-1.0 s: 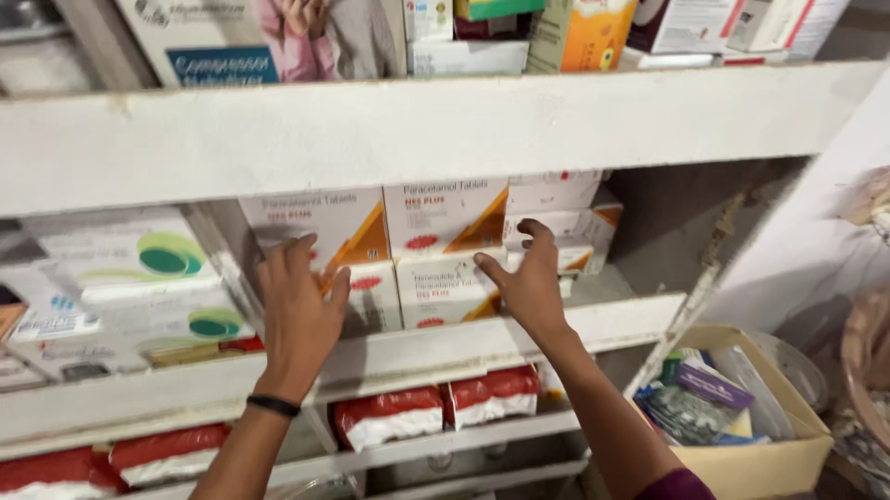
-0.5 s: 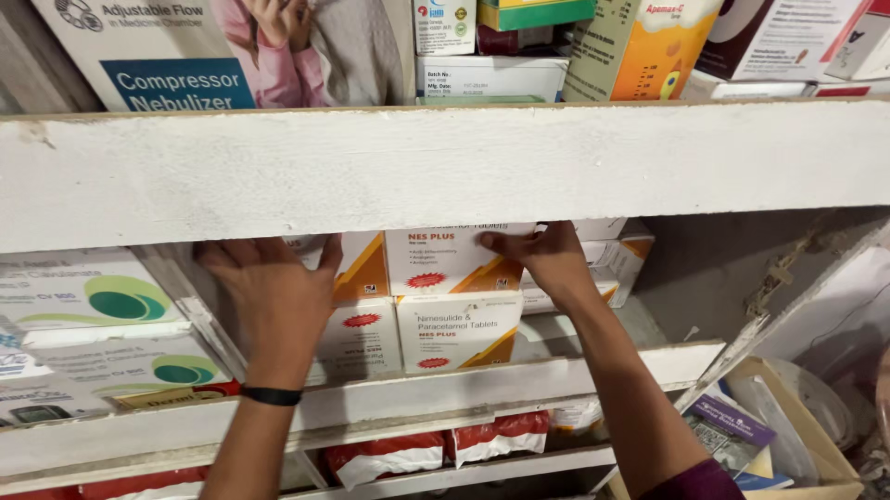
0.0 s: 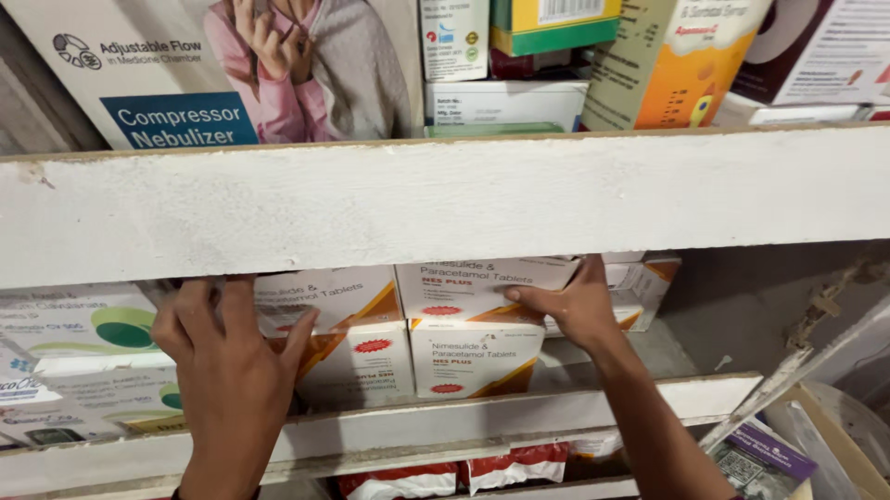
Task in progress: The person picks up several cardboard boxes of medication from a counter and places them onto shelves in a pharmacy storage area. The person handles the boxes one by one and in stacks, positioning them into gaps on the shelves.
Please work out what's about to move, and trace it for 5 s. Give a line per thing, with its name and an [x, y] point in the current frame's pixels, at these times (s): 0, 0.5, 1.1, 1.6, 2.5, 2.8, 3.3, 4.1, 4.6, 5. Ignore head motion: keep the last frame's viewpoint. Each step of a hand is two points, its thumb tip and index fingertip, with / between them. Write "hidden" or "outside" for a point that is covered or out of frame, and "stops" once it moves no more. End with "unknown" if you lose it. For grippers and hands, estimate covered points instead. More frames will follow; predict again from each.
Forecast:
white and orange NES Plus tablet box: [323, 297] [342, 334] [335, 395] outside hidden hidden hidden hidden hidden hidden
white and orange NES Plus tablet box with loose flap: [484, 289] [529, 293] [585, 360] [608, 468] outside hidden hidden hidden hidden hidden
left hand: [315, 318]/[240, 270] [298, 377]/[272, 323] [320, 425]/[230, 374] outside unknown
right hand: [510, 291]/[549, 244] [549, 304]/[557, 284] [620, 386]/[660, 326] [681, 473]/[644, 417] unknown

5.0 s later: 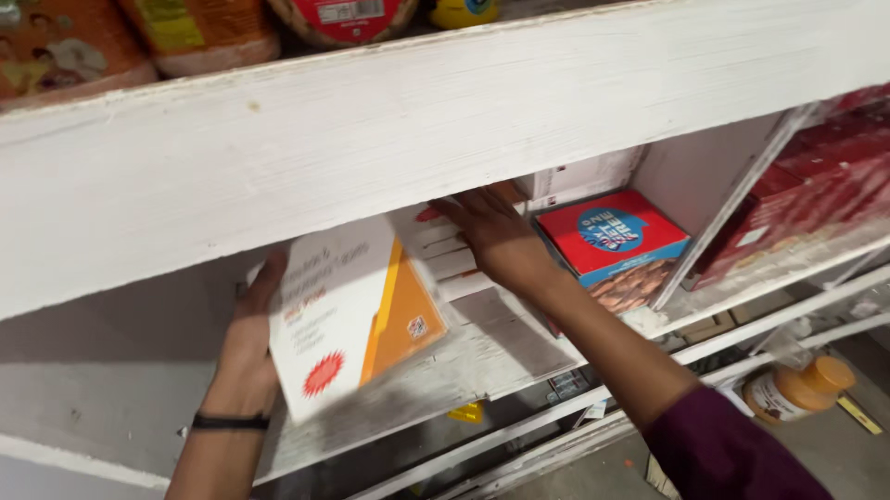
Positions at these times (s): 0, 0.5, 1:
white and orange NES Plus tablet box: [350, 308] [476, 192] [488, 202]
white and orange NES Plus tablet box with loose flap: [452, 233] [477, 234] [477, 234]
left hand: [278, 265]/[306, 262] [431, 226]/[411, 218] [478, 249]/[447, 196]
right hand: [462, 247]/[437, 208] [639, 396]/[639, 368] outside

